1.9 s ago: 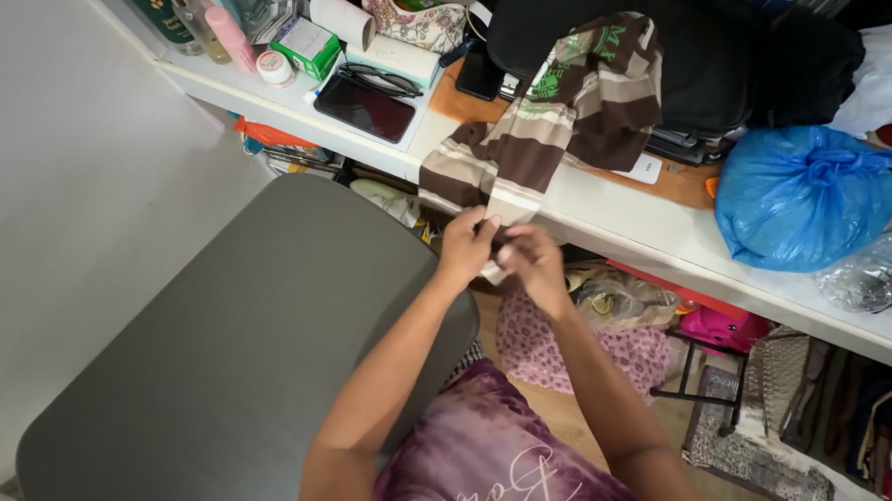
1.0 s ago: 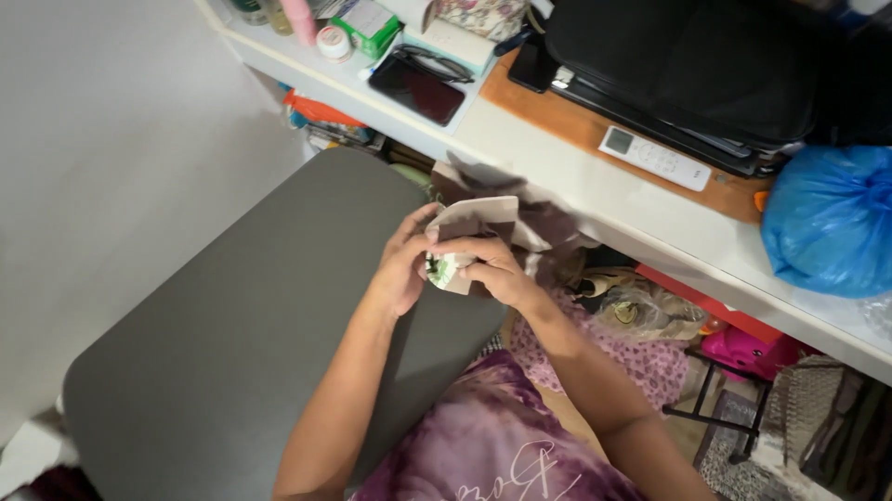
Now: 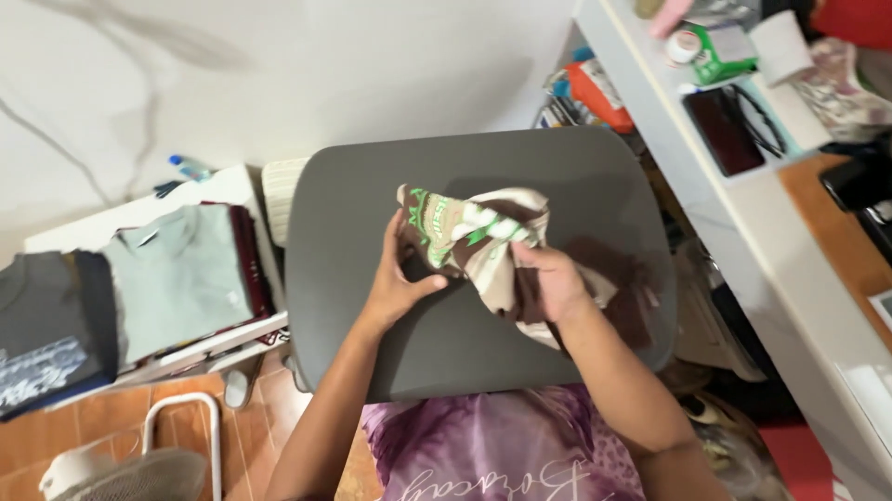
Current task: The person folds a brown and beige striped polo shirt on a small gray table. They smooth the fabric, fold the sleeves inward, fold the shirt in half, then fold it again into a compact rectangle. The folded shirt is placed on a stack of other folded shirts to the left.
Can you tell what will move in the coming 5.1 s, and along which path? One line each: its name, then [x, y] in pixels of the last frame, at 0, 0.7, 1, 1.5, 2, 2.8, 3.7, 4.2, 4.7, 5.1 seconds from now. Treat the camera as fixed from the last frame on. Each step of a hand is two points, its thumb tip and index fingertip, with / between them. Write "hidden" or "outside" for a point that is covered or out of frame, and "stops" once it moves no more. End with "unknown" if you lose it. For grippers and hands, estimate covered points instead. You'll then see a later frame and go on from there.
brown and beige striped polo shirt: [509, 257] [459, 276] [459, 219] [467, 221] [464, 229] [444, 225] [459, 210] [461, 210] [459, 228] [456, 229]
left hand: [443, 278]/[402, 209] [334, 270]/[346, 236] [339, 179]/[326, 162] [395, 256]/[374, 232] [425, 231]/[432, 219] [383, 263]/[355, 236] [405, 248]/[392, 230] [411, 235]/[402, 231] [333, 245]/[349, 241] [333, 270]/[338, 251]
right hand: [514, 249]/[480, 221] [565, 232]/[572, 203] [568, 180]/[582, 132] [525, 246]/[530, 234] [528, 219]/[525, 206] [570, 253]/[567, 245] [532, 269]/[532, 268] [535, 265]/[525, 255] [622, 235]/[607, 220] [580, 253]/[582, 226]

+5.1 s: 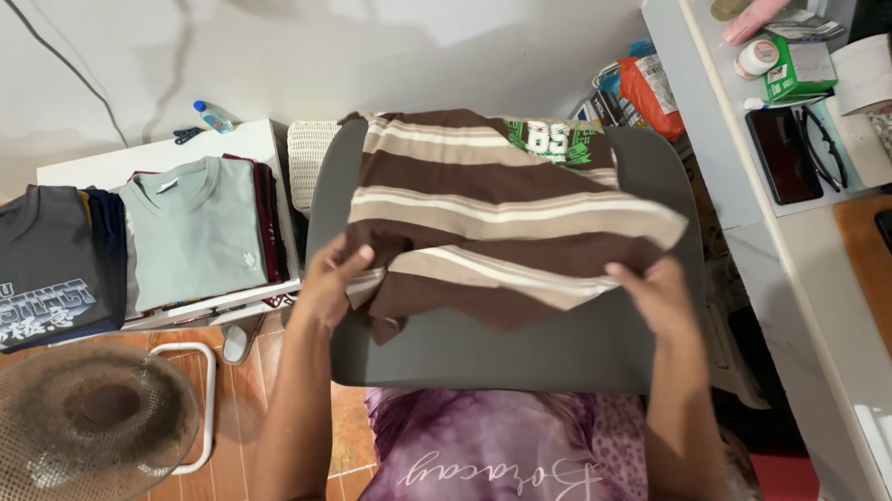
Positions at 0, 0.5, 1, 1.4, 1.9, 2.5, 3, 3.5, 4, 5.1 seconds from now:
brown and beige striped polo shirt: [495, 220] [487, 218] [488, 217] [488, 203] [488, 206] [490, 192] [486, 172] [491, 136] [488, 196] [485, 200]
left hand: [364, 248]/[369, 228] [363, 233]/[370, 230] [353, 251]/[356, 251] [345, 217]/[354, 215] [358, 215]/[365, 215] [345, 197]/[356, 197] [350, 164]/[336, 181] [336, 122]/[338, 137] [345, 225]/[330, 229] [497, 226]/[481, 180]
right hand: [620, 261]/[624, 232] [623, 246]/[623, 222] [631, 260]/[633, 246] [637, 240]/[640, 239] [615, 239]/[610, 232] [625, 219]/[620, 217] [629, 185]/[626, 191] [647, 134]/[644, 145] [628, 242]/[650, 222] [511, 231]/[520, 195]

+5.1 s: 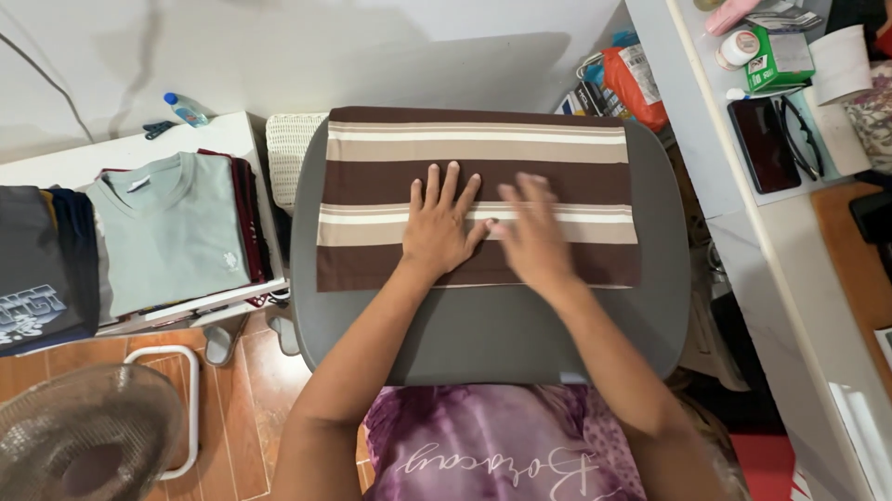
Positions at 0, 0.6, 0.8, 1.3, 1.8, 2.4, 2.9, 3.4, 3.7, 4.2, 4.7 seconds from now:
brown and beige striped polo shirt: [478, 195] [479, 195] [480, 208] [477, 216] [482, 216] [480, 241] [485, 239] [479, 247] [480, 251] [479, 253] [482, 262]
left hand: [491, 221]/[473, 175] [397, 211]/[364, 169] [395, 240]/[361, 196] [495, 240]/[477, 191] [393, 198]/[364, 159] [399, 277]/[364, 234] [477, 252]/[462, 202] [387, 244]/[352, 202] [394, 288]/[358, 246] [468, 252]/[456, 200] [403, 254]/[370, 208]
right hand: [504, 226]/[513, 189] [568, 219]/[597, 181] [570, 247]/[605, 210] [496, 238]/[509, 200] [572, 204]/[601, 167] [570, 279]/[603, 239] [506, 258]/[522, 210] [579, 249]/[605, 210] [575, 287]/[601, 246] [503, 254]/[516, 203] [564, 261]/[589, 219]

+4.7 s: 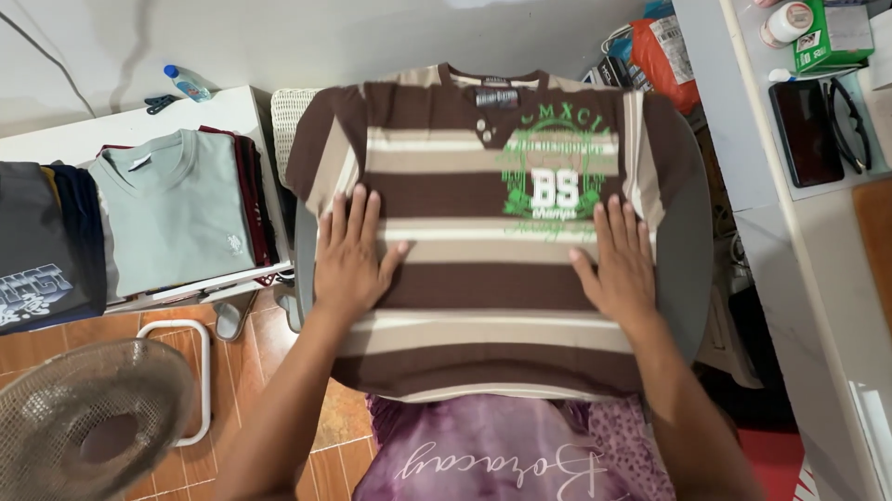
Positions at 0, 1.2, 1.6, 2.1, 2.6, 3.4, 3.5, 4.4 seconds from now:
brown and beige striped polo shirt: [488, 250] [487, 270] [485, 277] [483, 276] [483, 272] stops
left hand: [405, 242]/[370, 193] [422, 233]/[394, 181] [454, 271]/[429, 214] [408, 208]/[381, 162] [401, 192]/[379, 147] [454, 233]/[440, 182] [456, 226]/[443, 179] [575, 184]/[569, 135]
right hand: [574, 250]/[603, 205] [557, 243]/[586, 194] [516, 264]/[537, 211] [455, 238]/[452, 194] [417, 182]/[415, 138] [539, 240]/[559, 189] [577, 218]/[602, 176] [591, 205]/[621, 166]

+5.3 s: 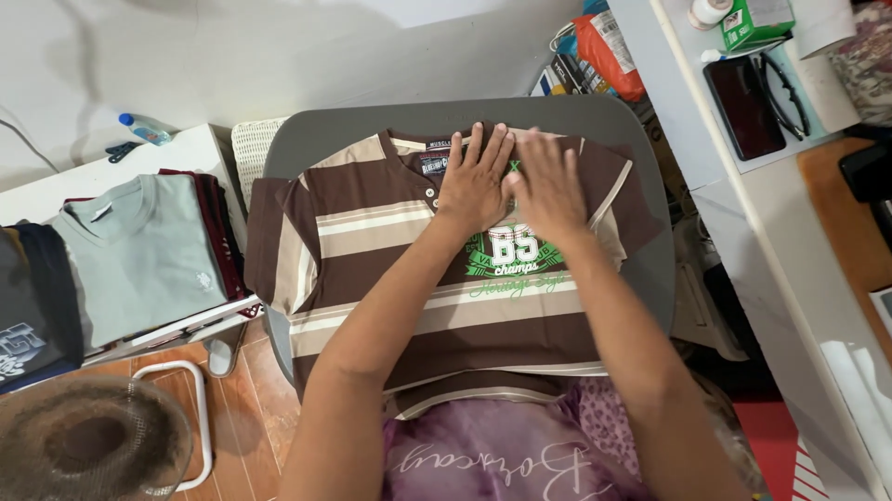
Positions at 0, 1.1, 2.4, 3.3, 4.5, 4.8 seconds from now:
brown and beige striped polo shirt: [453, 276] [449, 272] [447, 257] stops
left hand: [511, 180]/[508, 133] [456, 247]/[446, 197] [354, 222]/[326, 180] [341, 241]/[306, 199] [273, 235]/[289, 237] [258, 232]/[278, 238]
right hand: [513, 175]/[522, 135] [520, 214]/[540, 169] [529, 190]/[542, 146] [541, 209]/[549, 163] [601, 190]/[592, 189] [616, 186]/[606, 180]

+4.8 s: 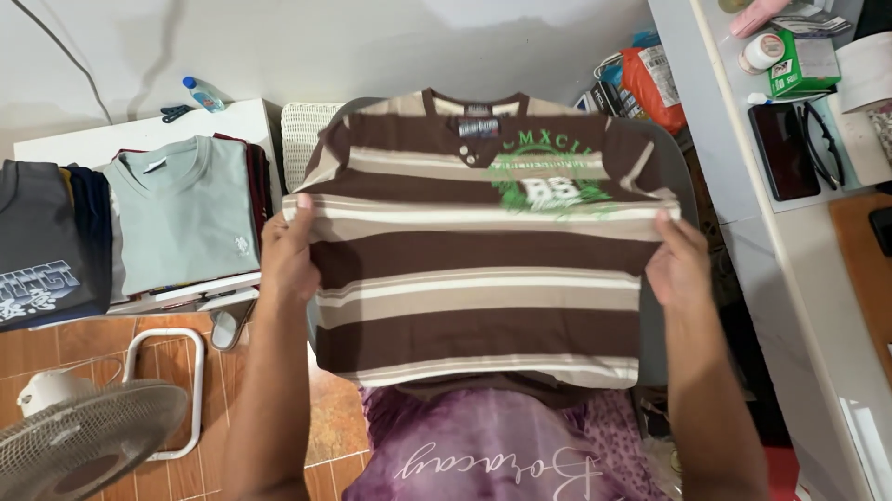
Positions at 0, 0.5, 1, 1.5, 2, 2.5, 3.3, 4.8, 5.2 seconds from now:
brown and beige striped polo shirt: [481, 250] [483, 264] [481, 264] [481, 265] [476, 263] [480, 241] [484, 235] [479, 207] [481, 204]
left hand: [313, 200]/[328, 210] [279, 209]/[301, 214] [322, 162]/[330, 161] [330, 215]/[339, 217] [306, 167]/[323, 162] [335, 174]/[336, 165] [303, 200]/[310, 200] [322, 167]/[326, 167] [330, 209]/[330, 214]
right hand: [657, 213]/[646, 207] [703, 229]/[688, 226] [668, 167]/[660, 166] [641, 224]/[641, 240] [664, 180]/[653, 178] [619, 193]/[628, 183] [681, 217]/[673, 211] [648, 177]/[641, 180] [638, 225]/[636, 218]

